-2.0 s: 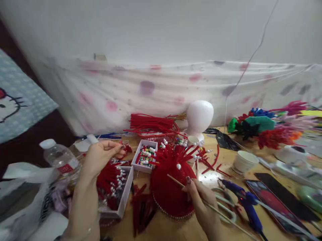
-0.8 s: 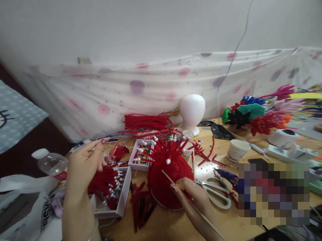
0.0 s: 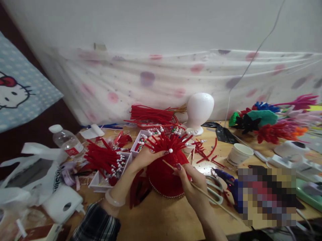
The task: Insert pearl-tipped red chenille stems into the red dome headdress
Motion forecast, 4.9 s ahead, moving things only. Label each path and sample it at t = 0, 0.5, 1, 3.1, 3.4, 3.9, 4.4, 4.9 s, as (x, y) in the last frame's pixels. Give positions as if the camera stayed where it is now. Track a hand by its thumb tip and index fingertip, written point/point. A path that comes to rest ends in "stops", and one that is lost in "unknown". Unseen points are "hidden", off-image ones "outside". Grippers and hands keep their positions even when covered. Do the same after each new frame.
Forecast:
thin wooden stick: (200, 190) (188, 154) (184, 164) (202, 218) (211, 234) (201, 197) (191, 175) (195, 165)
left hand: (168, 149)/(167, 142) (162, 142)/(164, 142) (151, 142)/(150, 144) (157, 147)/(155, 145) (158, 149)/(155, 145) (158, 143)/(153, 146) (158, 141)/(154, 143) (160, 142)/(158, 142)
right hand: (178, 166)/(176, 176) (170, 147)/(178, 162) (166, 151)/(172, 170) (193, 194)/(191, 191) (201, 198)/(190, 192) (178, 171)/(170, 176) (175, 159)/(169, 166) (178, 148)/(170, 160)

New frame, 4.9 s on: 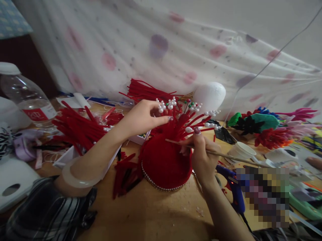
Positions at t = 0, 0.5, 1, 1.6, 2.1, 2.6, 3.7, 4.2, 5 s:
thin wooden stick: (216, 153) (210, 145) (223, 153) (229, 174) (254, 199) (243, 204) outside (221, 154) (223, 161)
left hand: (171, 119)/(166, 119) (171, 120)/(167, 121) (169, 123)/(169, 123) (171, 125)/(167, 126) (168, 125)/(165, 125) (167, 126)/(165, 127) (166, 120)/(160, 122) (158, 113)/(155, 107) (155, 112)/(148, 92)
right hand: (194, 131)/(179, 145) (186, 129)/(181, 142) (202, 134)/(193, 148) (210, 152)/(203, 170) (220, 161)/(210, 173) (208, 178)/(208, 175) (311, 191)/(282, 188) (192, 136)/(195, 154) (211, 143)/(204, 161)

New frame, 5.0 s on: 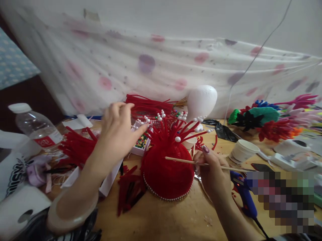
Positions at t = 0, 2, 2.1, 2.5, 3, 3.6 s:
thin wooden stick: (214, 165) hidden (260, 210) (194, 175) stops
left hand: (146, 126)/(138, 109) (82, 176)/(78, 153) (83, 178)/(76, 157) (25, 194)/(32, 172) (112, 191)/(115, 187) (124, 207)/(124, 189)

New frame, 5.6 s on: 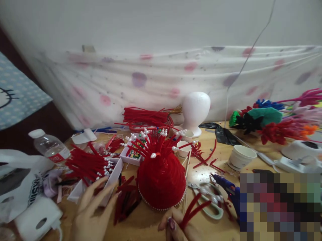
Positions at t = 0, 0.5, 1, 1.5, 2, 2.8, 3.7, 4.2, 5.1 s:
bunch of pearl-tipped red chenille stems: hidden hidden (143, 184) (150, 184) (223, 189) (249, 207) (224, 198) (160, 199) (143, 191)

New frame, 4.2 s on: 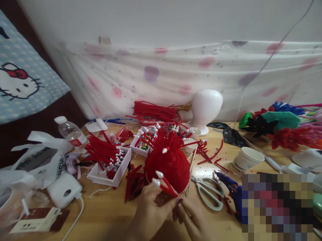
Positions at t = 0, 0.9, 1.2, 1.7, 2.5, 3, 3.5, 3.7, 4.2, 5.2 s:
bunch of pearl-tipped red chenille stems: (168, 187) (152, 179) (156, 181) (154, 179) (158, 176) (160, 205) (170, 198) (173, 203) (170, 203) (172, 178)
left hand: (177, 195)/(176, 197) (167, 181)/(166, 181) (170, 186)/(167, 183) (169, 183)/(163, 181) (171, 184)/(164, 176) (176, 190)/(176, 190) (190, 192)/(195, 197) (190, 194)/(197, 196) (182, 193)/(188, 193) (179, 177)/(185, 176)
right hand: (177, 203)/(176, 219) (173, 193)/(172, 209) (177, 196)/(170, 198) (179, 194)/(172, 194) (178, 195)/(173, 199) (181, 196)/(176, 198) (195, 197)/(190, 194) (194, 195)/(188, 194) (186, 191)/(182, 198) (183, 180)/(181, 187)

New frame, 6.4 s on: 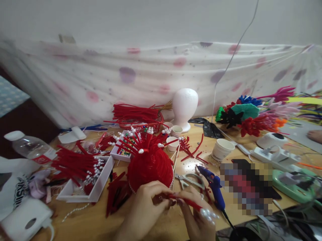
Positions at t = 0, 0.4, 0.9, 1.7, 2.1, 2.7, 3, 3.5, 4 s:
bunch of pearl-tipped red chenille stems: (190, 202) (194, 202) (197, 172) (170, 140) (164, 140) (163, 141) (162, 140) (165, 138) (155, 200)
left hand: (171, 201)/(176, 200) (167, 200)/(165, 200) (156, 193)/(150, 199) (124, 180)/(120, 177) (114, 170)/(113, 164) (162, 174)/(163, 167) (160, 172)/(162, 166) (136, 188)/(149, 180) (159, 199)/(164, 198)
right hand: (179, 198)/(174, 196) (178, 199)/(177, 198) (180, 171)/(177, 171) (163, 145)/(160, 144) (159, 146)/(156, 146) (159, 146)/(157, 149) (159, 146)/(156, 146) (161, 145)/(157, 143) (163, 196)/(161, 201)

